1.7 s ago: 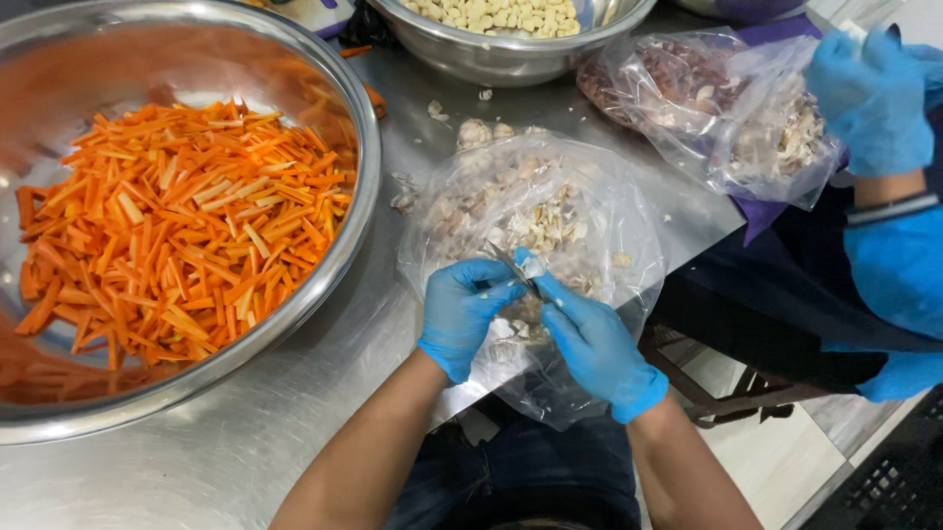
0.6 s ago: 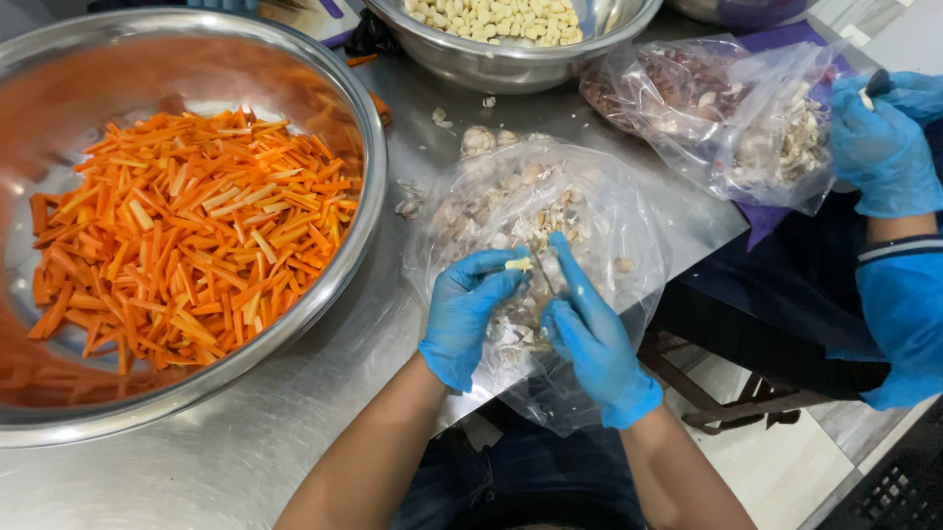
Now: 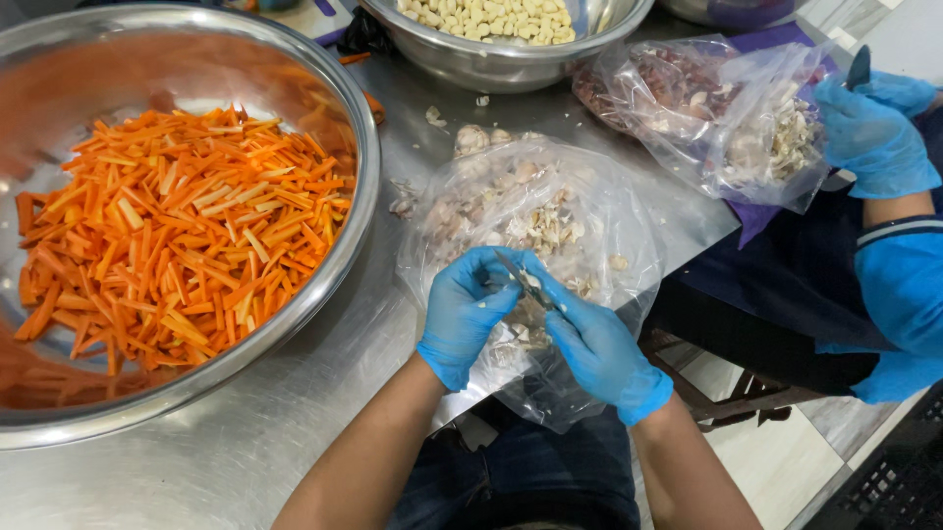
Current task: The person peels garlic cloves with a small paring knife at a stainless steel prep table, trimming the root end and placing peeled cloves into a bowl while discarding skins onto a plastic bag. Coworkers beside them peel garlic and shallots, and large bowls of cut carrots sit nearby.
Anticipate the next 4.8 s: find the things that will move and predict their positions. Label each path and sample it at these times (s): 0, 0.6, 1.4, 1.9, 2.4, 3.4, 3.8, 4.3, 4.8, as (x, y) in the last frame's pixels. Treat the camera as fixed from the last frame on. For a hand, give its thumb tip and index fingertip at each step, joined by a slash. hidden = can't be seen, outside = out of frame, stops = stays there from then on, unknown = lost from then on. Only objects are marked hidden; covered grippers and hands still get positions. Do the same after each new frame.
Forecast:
small paring knife: (541, 297) (536, 294) (561, 293) (537, 306) (555, 298) (541, 295) (534, 294) (560, 274) (591, 264)
left hand: (513, 292)/(512, 268) (514, 280)/(517, 264) (503, 273)/(509, 250) (512, 295)/(514, 279) (505, 275)/(514, 256) (509, 278)/(515, 262) (508, 283)/(514, 267) (496, 266)/(507, 248) outside
right hand: (550, 321)/(533, 266) (546, 316)/(534, 281) (565, 296)/(554, 261) (541, 328)/(531, 270) (560, 304)/(544, 273) (547, 317)/(542, 265) (541, 316)/(536, 270) (575, 280)/(559, 258) (589, 265)/(559, 260)

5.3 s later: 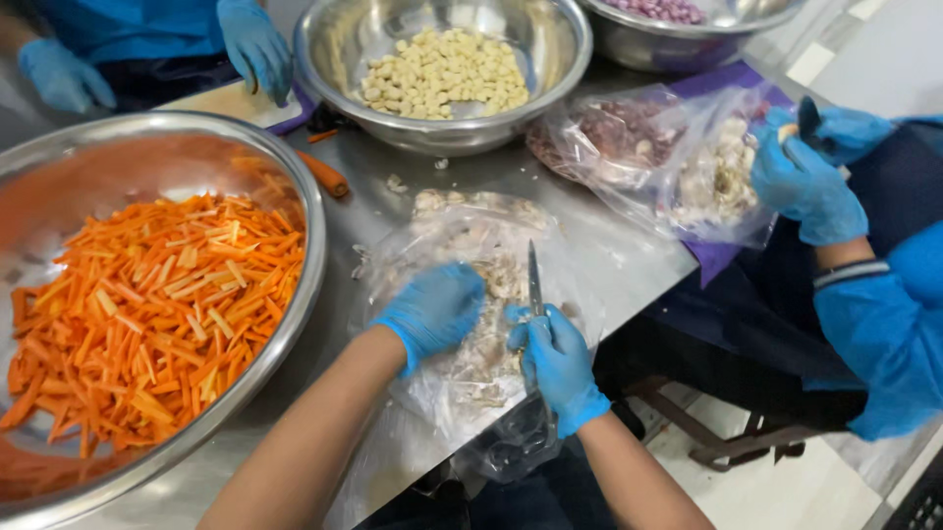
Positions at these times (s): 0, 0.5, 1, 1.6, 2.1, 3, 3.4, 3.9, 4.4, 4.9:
small paring knife: (538, 315) (523, 313) (506, 315) (459, 333) (473, 354) (504, 318) (496, 351) (457, 301) (495, 264) (457, 278)
clear plastic bag of garlic and skins: (483, 324) (472, 317) (458, 305) (444, 321) (451, 330) (456, 332) (462, 330) (465, 334) (473, 318) (453, 318)
left hand: (479, 292)/(479, 289) (425, 308)/(429, 305) (455, 346)/(451, 331) (437, 352)/(441, 337) (455, 380)/(456, 333) (408, 334)/(418, 314) (416, 337)/(410, 326) (448, 382)/(439, 310) (421, 355)/(416, 306) (410, 321)/(393, 274)
right hand: (533, 324)/(516, 317) (515, 324)/(513, 296) (497, 327)/(513, 298) (460, 354)/(463, 329) (469, 376)/(481, 336) (497, 344)/(499, 319) (500, 370)/(492, 355) (448, 319)/(455, 301) (487, 273)/(494, 251) (439, 302)/(441, 258)

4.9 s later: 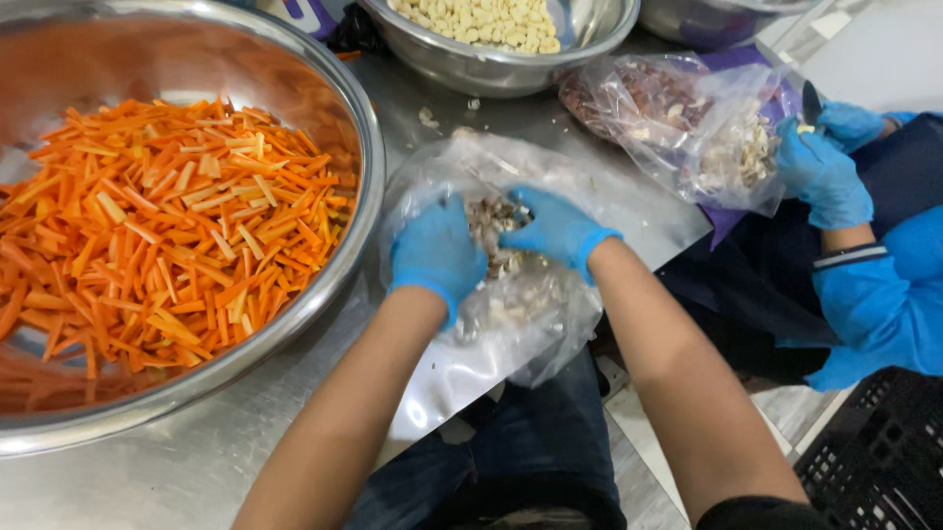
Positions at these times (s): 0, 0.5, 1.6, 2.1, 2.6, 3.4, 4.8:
small paring knife: (519, 211) (526, 174) (552, 168) (580, 189) (555, 197) (523, 208) (545, 225)
clear plastic bag of garlic and skins: (498, 253) (508, 212) (521, 216) (525, 220) (528, 227) stops
cluster of unpeeled garlic cloves: hidden hidden hidden hidden (474, 193) hidden (497, 232)
left hand: (472, 247)/(456, 202) (498, 183)/(498, 177) (513, 169)/(504, 153) (493, 195)/(482, 175) (509, 199)/(503, 160) (501, 198)/(515, 184) (475, 206)/(494, 220)
right hand: (502, 231)/(502, 191) (532, 176)/(507, 170) (563, 192)/(534, 164) (602, 212)/(577, 170) (591, 188)/(569, 135) (504, 225)/(513, 208) (523, 218)/(510, 211)

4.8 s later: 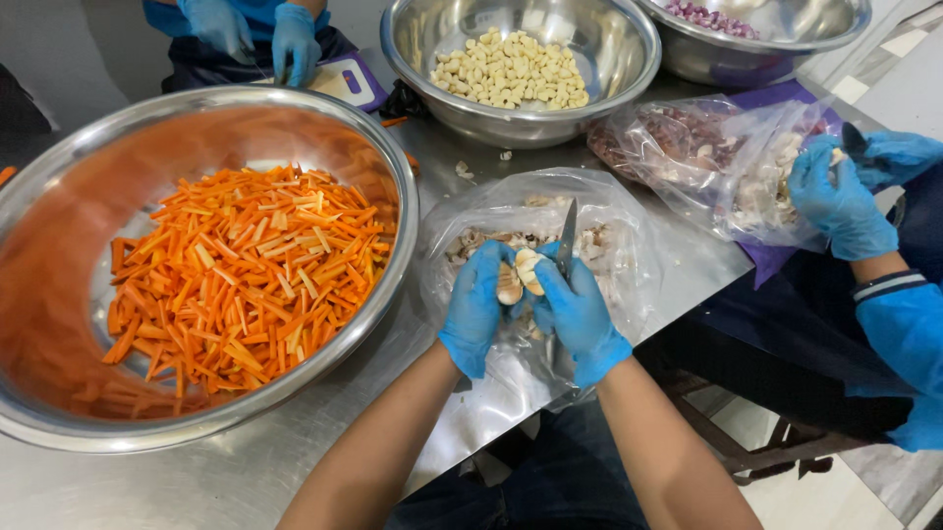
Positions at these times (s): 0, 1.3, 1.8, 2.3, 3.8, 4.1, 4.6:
small paring knife: (563, 269) (577, 262) (541, 279) (556, 289) (534, 298) (527, 293) (506, 263)
cluster of unpeeled garlic cloves: (516, 277) (536, 255) (484, 271) (508, 280) (524, 287) (518, 283) (500, 270)
left hand: (493, 253)/(512, 266) (511, 266)/(527, 257) (480, 248)/(495, 247) (510, 271)/(516, 249) (528, 287)/(543, 274) (520, 293)/(535, 285) (507, 277)/(512, 260)
right hand: (541, 264)/(530, 257) (530, 268)/(540, 227) (534, 296)/(543, 256) (555, 293)/(535, 299) (543, 306)/(533, 260) (533, 297)/(527, 256) (512, 273)/(514, 251)

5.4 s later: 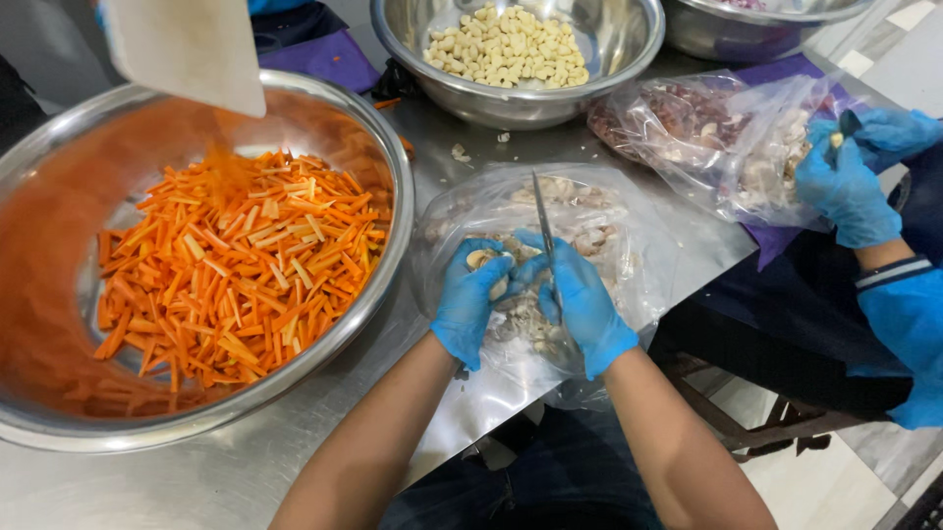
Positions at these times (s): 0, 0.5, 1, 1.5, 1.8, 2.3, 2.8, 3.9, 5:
small paring knife: (551, 258) (582, 260) (548, 277) (520, 291) (526, 275) (532, 272) (550, 259) (562, 273) (537, 279)
plump garlic clove: hidden (532, 264) (530, 260) (511, 266) (521, 258) (528, 265) (536, 272) (508, 250) (521, 266)
left hand: (503, 260)/(501, 250) (510, 266)/(516, 252) (516, 276)/(518, 254) (520, 279)/(518, 267) (522, 277)/(525, 267) (529, 277)/(530, 272) (534, 285)/(521, 268) (505, 255)/(515, 242) (520, 275)/(523, 263)
right hand: (546, 260)/(522, 242) (538, 272)/(544, 262) (561, 290)/(549, 238) (534, 302)/(529, 247) (537, 291)/(532, 251) (538, 281)/(538, 252) (552, 269)/(542, 266) (570, 267)/(553, 273) (540, 294)/(532, 254)

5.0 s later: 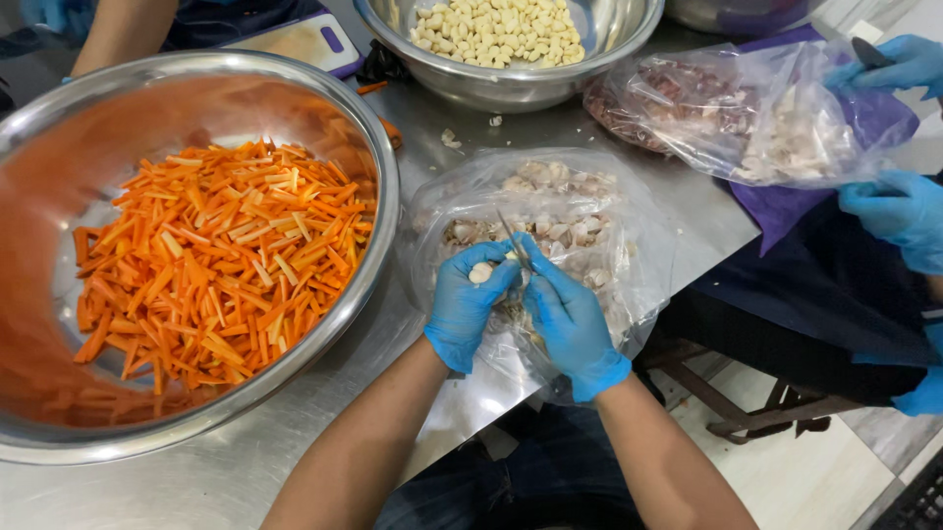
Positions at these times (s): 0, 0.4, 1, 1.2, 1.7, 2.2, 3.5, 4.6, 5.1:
small paring knife: (529, 269) (555, 264) (522, 271) (530, 274) (568, 262) (529, 271) (532, 268) (555, 273) (551, 261)
plump garlic clove: (513, 256) (505, 249) (514, 258) (512, 253) (499, 242) (509, 251) (507, 250) (503, 244) hidden
left hand: (512, 265)/(515, 253) (502, 254)/(516, 244) (508, 261)/(511, 252) (508, 259)/(511, 246) (495, 247)/(508, 236) (513, 263)/(513, 245) (507, 256)/(513, 246) (502, 256)/(509, 235) (586, 115)/(593, 33)
right hand: (532, 286)/(524, 243) (558, 268)/(550, 236) (530, 290)/(526, 240) (532, 285)/(526, 242) (570, 255)/(560, 230) (536, 288)/(538, 230) (534, 285)/(524, 237) (565, 272)/(548, 253) (550, 274)/(548, 229)

